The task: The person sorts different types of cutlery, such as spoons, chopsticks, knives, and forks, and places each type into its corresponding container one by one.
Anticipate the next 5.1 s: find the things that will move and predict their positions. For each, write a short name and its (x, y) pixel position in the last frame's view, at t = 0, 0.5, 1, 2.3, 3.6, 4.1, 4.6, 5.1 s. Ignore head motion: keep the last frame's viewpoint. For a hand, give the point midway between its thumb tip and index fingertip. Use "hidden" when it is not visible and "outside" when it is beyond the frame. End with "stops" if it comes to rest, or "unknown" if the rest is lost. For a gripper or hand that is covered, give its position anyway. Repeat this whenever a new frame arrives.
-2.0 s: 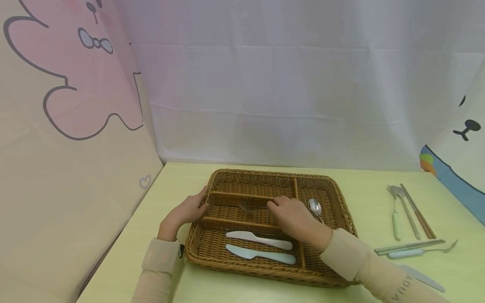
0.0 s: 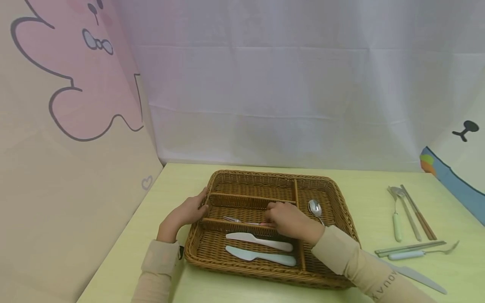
green-handled fork: (395, 214) (395, 214) (395, 214) (395, 214) hidden (396, 192) (394, 193) (391, 194)
right hand: (267, 225) (275, 211) (291, 201) (355, 195) unknown

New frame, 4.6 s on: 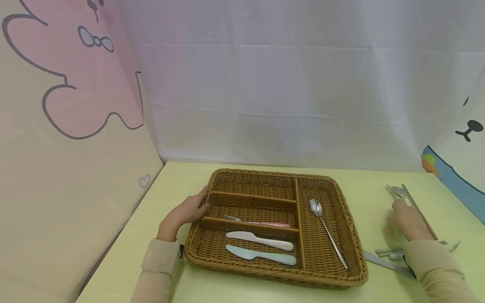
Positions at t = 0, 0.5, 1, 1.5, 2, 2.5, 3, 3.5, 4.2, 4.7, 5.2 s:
green-handled fork: (394, 200) (392, 200) (386, 201) (372, 193) (356, 188) (340, 185) (323, 184) (307, 187) (282, 199) (267, 207) (261, 215)

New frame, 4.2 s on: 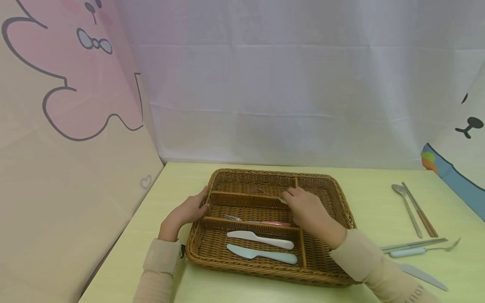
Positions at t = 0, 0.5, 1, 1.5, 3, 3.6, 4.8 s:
green-handled fork: (281, 199) (266, 207) (261, 215) (258, 217) (250, 221) stops
right hand: (287, 201) (269, 216) (267, 219) (264, 222) (282, 206) (304, 202) (358, 228)

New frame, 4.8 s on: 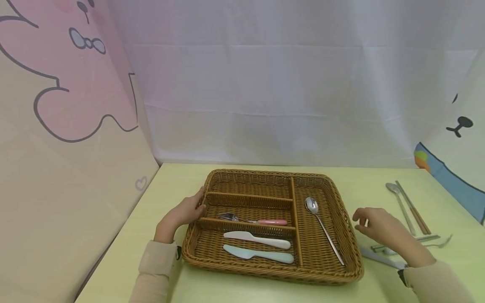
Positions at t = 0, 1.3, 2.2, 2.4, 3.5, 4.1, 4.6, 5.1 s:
lavender-gray plastic knife: (394, 263) hidden (362, 240) (361, 238) (354, 214) (348, 207) (340, 202) (333, 193)

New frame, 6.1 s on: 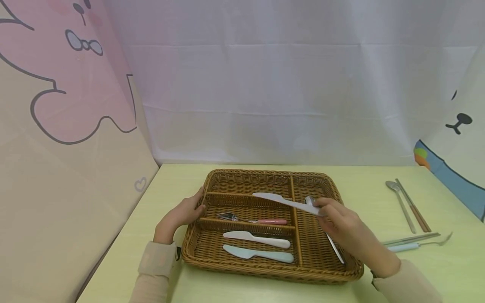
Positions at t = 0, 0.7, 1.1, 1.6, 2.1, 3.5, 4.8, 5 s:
lavender-gray plastic knife: (289, 203) (266, 227) (259, 240) (258, 242) (254, 243) (253, 247) stops
right hand: (317, 216) (298, 235) (296, 243) (287, 249) (279, 247) (283, 249) (320, 218) (332, 215)

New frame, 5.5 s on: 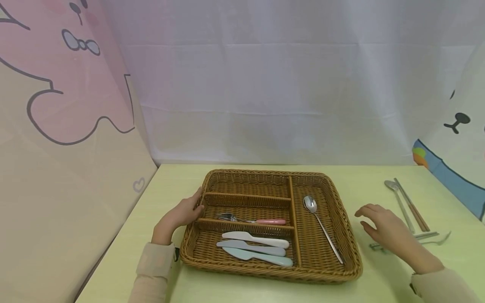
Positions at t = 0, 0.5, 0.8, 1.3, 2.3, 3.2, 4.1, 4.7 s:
green-handled metal chopstick: (421, 234) (421, 234) (403, 237) (403, 236) (396, 225) (384, 207) (337, 192) (313, 188)
right hand: (353, 219) (376, 238) (380, 241) (382, 240) (379, 225) (361, 205) (314, 191) (291, 187)

